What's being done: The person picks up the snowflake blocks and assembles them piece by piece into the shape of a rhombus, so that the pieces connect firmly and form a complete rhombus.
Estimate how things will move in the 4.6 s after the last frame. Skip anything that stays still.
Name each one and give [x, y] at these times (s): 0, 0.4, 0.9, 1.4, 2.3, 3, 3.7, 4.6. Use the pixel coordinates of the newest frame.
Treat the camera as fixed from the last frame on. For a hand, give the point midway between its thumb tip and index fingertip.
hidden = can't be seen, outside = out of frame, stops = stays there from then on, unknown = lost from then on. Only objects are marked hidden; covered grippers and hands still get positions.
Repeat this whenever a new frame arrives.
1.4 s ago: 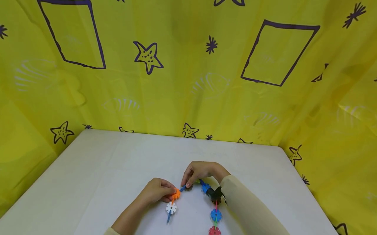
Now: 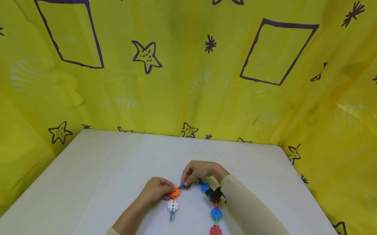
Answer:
chain of colorful snowflake blocks: [204, 187] [204, 187] [205, 187] [205, 187] [202, 179] [202, 177] [202, 175] [202, 173]
left hand: [178, 190] [179, 189] [177, 191] [172, 209] [178, 200] [180, 197] [185, 194] [187, 195]
right hand: [187, 186] [187, 186] [200, 171] [224, 214] [210, 211] [205, 210] [197, 206] [197, 204]

